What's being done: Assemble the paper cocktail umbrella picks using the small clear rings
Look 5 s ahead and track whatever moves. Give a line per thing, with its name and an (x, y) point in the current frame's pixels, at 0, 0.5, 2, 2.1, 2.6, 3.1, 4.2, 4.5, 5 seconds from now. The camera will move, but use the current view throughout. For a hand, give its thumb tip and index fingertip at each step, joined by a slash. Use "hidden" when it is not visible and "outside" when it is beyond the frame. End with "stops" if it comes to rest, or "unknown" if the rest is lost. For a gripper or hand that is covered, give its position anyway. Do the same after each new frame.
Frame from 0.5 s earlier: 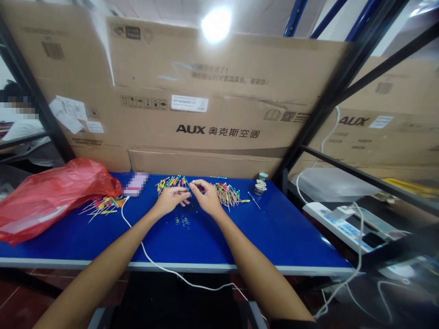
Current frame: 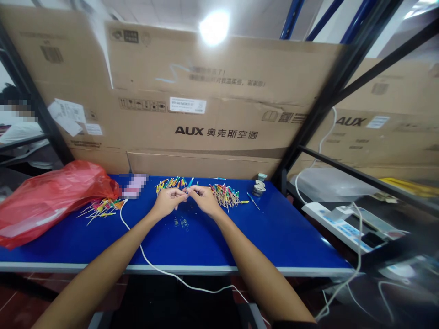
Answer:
orange paper umbrella pick: hidden hidden hidden hidden hidden (191, 181) (187, 188) (188, 190) (184, 186)
left hand: (188, 195)/(186, 197) (188, 195)/(186, 196) (181, 200)/(181, 192) (181, 201)/(181, 192) (180, 199)/(179, 192) (181, 188)/(182, 184) (187, 196)/(187, 196) (189, 197)/(188, 198) (186, 194)/(186, 194)
right hand: (187, 189)/(186, 196) (188, 186)/(187, 191) (214, 181)/(214, 181) (211, 181)/(209, 180) (192, 192)/(189, 192) (193, 184)/(191, 190) (190, 191)/(191, 195) (189, 192)/(191, 195) (194, 186)/(194, 189)

